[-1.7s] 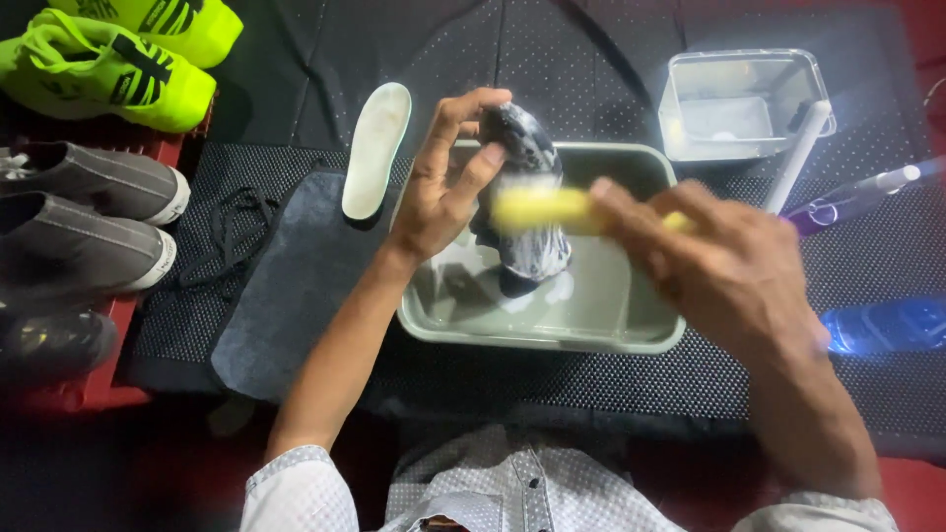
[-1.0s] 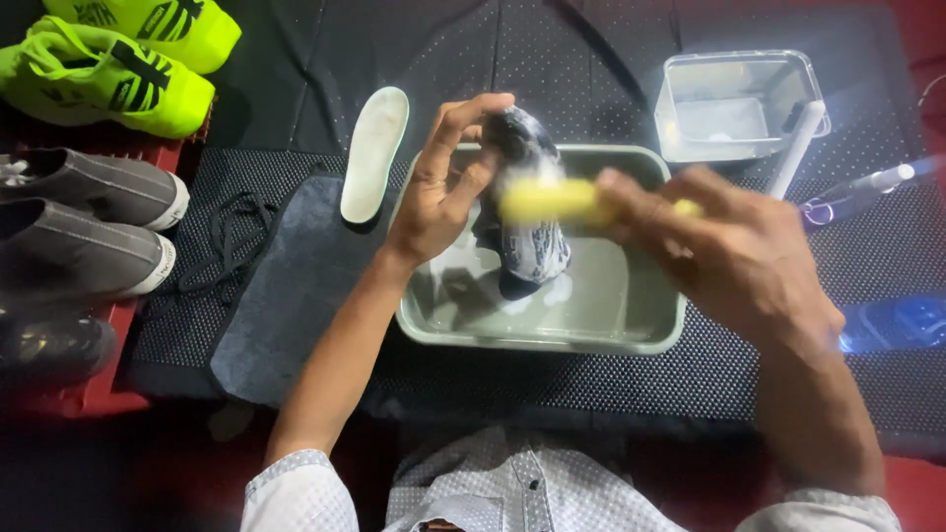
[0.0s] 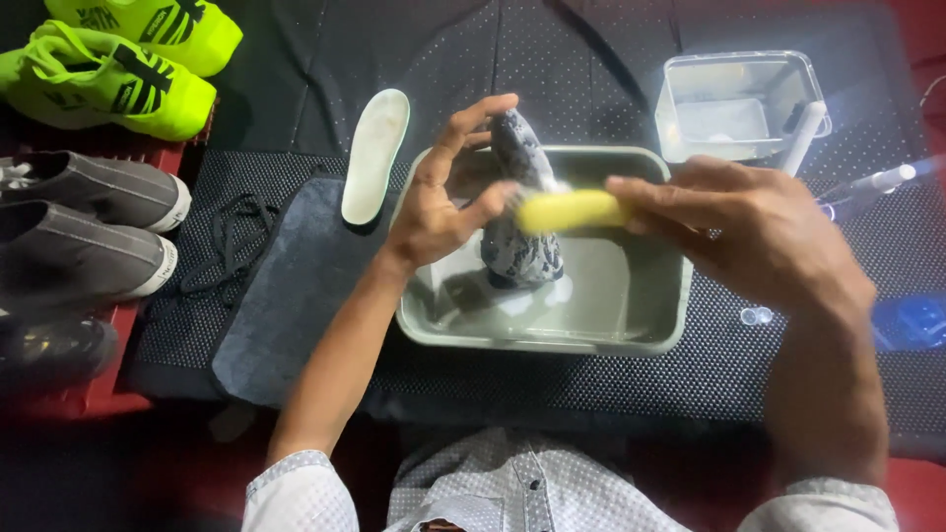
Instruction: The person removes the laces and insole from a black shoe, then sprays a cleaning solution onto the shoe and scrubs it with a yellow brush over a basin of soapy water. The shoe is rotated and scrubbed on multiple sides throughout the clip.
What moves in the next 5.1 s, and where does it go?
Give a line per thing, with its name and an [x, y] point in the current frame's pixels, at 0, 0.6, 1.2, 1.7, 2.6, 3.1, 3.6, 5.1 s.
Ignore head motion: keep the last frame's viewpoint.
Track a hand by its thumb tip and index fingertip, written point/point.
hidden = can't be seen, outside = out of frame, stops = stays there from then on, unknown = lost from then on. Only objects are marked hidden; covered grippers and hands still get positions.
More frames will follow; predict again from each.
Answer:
black soapy shoe: [520, 195] [533, 213] [531, 208] [526, 199] [515, 196] [508, 193] [504, 190] [490, 178]
yellow scrub brush: [603, 208] [586, 195] [601, 160] [592, 161] [606, 176] [590, 217] [595, 238] [580, 247]
left hand: [512, 190]/[509, 107] [538, 223]/[505, 102] [533, 226]/[501, 108] [531, 216]/[503, 109] [515, 201]/[501, 103] [501, 187]/[493, 105] [502, 196]/[485, 104] [503, 186]/[465, 93]
right hand: [648, 221]/[621, 180] [625, 220]/[605, 153] [639, 193]/[629, 136] [619, 217]/[609, 155] [625, 218]/[622, 173] [626, 233]/[601, 204] [632, 255]/[596, 216] [611, 260]/[579, 225]

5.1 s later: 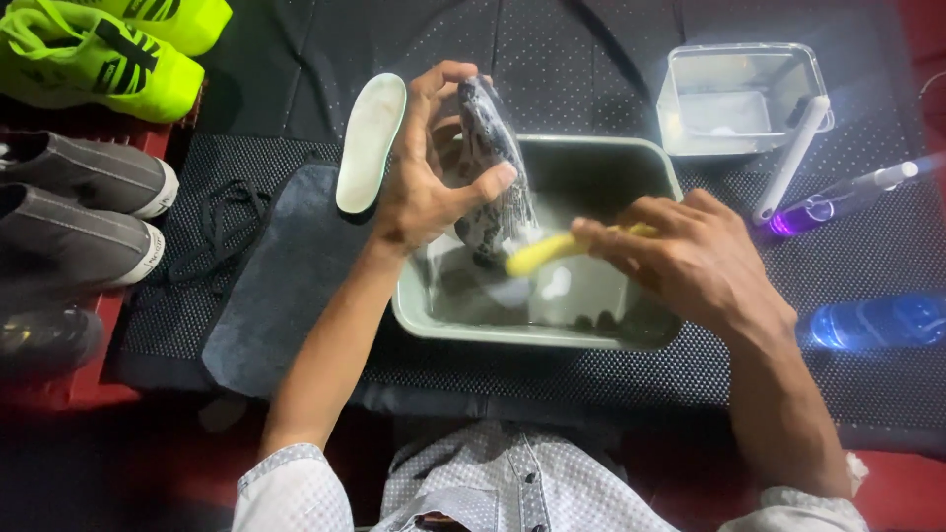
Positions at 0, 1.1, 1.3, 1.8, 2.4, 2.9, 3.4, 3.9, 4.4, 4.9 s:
black soapy shoe: [494, 171] [500, 169] [499, 170] [490, 167] [481, 165] [476, 163] [480, 163] stops
yellow scrub brush: [581, 242] [578, 247] [566, 218] [573, 248] [568, 244] [557, 243] [574, 252] [564, 227] [576, 228] [585, 228]
left hand: [506, 179]/[469, 82] [485, 184]/[485, 93] [485, 179]/[480, 91] [503, 189]/[479, 87] [504, 168]/[456, 71] [500, 154]/[444, 65] [499, 154]/[443, 64] [503, 162]/[455, 66] [503, 175]/[469, 75] [499, 172]/[465, 72]
right hand: [612, 256]/[581, 220] [607, 263]/[581, 217] [611, 236]/[573, 205] [610, 262]/[572, 227] [581, 267]/[542, 238] [582, 265]/[543, 229] [584, 266]/[545, 242] [596, 254]/[555, 215] [614, 243]/[577, 207] [619, 250]/[586, 200]

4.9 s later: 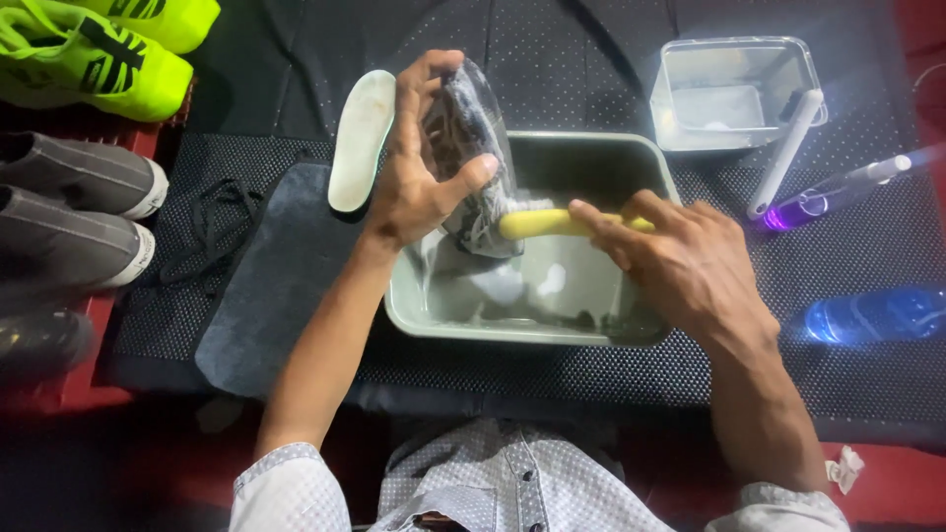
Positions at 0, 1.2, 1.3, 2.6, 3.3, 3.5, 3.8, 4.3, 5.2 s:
black soapy shoe: [476, 155] [478, 163] [477, 161] [514, 189] [499, 186] [504, 188] [482, 176] [467, 169] [466, 171]
yellow scrub brush: [579, 223] [580, 220] [577, 227] [599, 151] [614, 200] [585, 142] [588, 199] [559, 200] [566, 184]
left hand: [492, 166]/[455, 65] [498, 175]/[467, 76] [497, 175]/[462, 74] [532, 201]/[490, 99] [516, 201]/[479, 93] [524, 197]/[481, 101] [496, 191]/[456, 89] [463, 169]/[437, 76] [449, 174]/[444, 71]
right hand: [614, 244]/[581, 194] [602, 256]/[580, 205] [605, 262]/[577, 213] [619, 198]/[624, 133] [632, 234]/[640, 178] [594, 183]/[613, 122] [611, 245]/[606, 191] [583, 240]/[570, 180] [608, 238]/[562, 164]

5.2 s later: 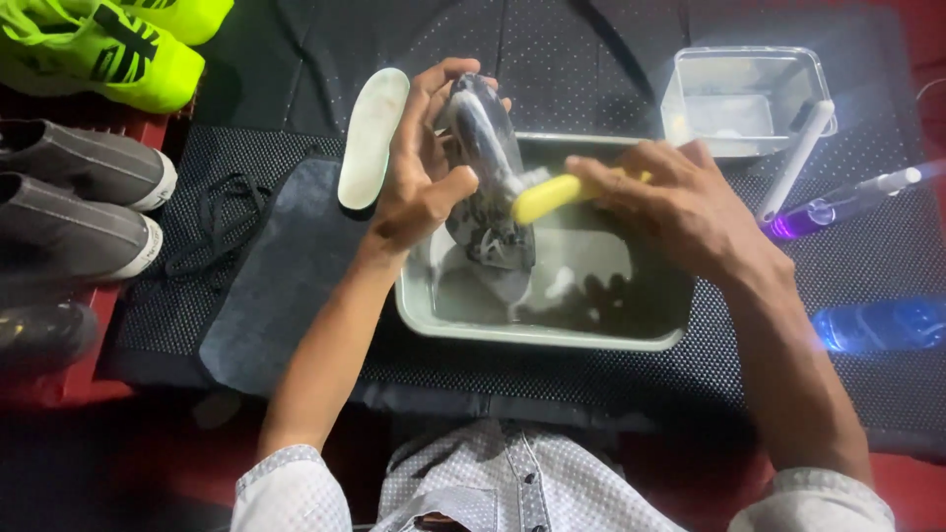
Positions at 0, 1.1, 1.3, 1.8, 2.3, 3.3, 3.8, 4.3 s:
black soapy shoe: [488, 171] [534, 197] [518, 192] [547, 186] [550, 191] [547, 184] [564, 188] [566, 196]
yellow scrub brush: [581, 188] [616, 140] [616, 161] [641, 146] [626, 152] [618, 174] [618, 207] [626, 209]
left hand: [471, 174]/[471, 70] [550, 212]/[517, 112] [541, 201]/[494, 101] [522, 198]/[524, 117] [517, 212]/[520, 127] [516, 206]/[508, 110] [529, 225]/[526, 129] [545, 235]/[533, 128]
right hand: [621, 242]/[580, 167] [627, 176]/[636, 121] [634, 203]/[637, 143] [655, 197]/[668, 130] [624, 203]/[650, 158] [630, 212]/[641, 153] [639, 227]/[649, 189] [623, 241]/[641, 184]

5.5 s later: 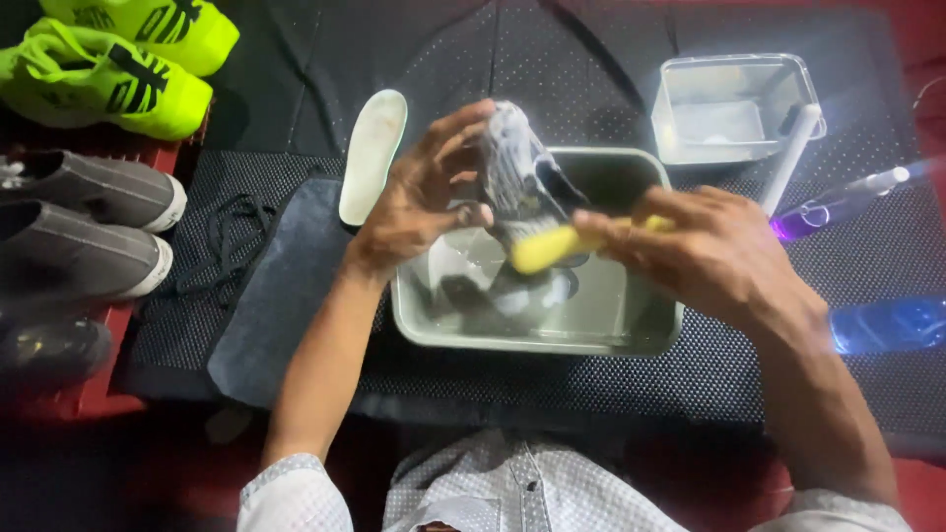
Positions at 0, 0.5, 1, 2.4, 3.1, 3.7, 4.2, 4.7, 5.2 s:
yellow scrub brush: [588, 236] [593, 232] [589, 201] [732, 132] [565, 204] [606, 261] [596, 212] [603, 239] [584, 250]
left hand: [492, 219]/[487, 110] [486, 205]/[484, 104] [487, 208]/[485, 107] [483, 176]/[456, 82] [481, 165]/[459, 80] [484, 166]/[458, 83] [480, 173]/[463, 88] [481, 182]/[474, 95] [492, 194]/[481, 99]
right hand: [626, 254]/[588, 216] [632, 247]/[591, 208] [624, 228]/[593, 195] [758, 147]/[761, 150] [602, 235]/[569, 180] [608, 271]/[554, 236] [605, 247]/[553, 201] [617, 264]/[567, 225] [623, 261]/[564, 221]

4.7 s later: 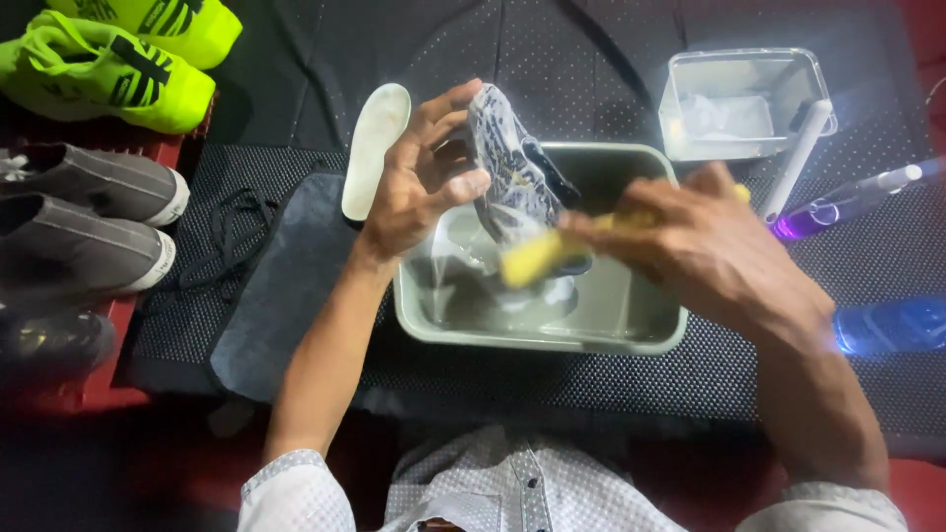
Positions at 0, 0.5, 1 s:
yellow scrub brush: [606, 233] [587, 245] [578, 227]
left hand: [482, 176]/[475, 86] [493, 188]/[481, 90] [518, 236]/[488, 100]
right hand: [621, 259]/[570, 220] [626, 256]/[567, 216] [601, 250]/[569, 196]

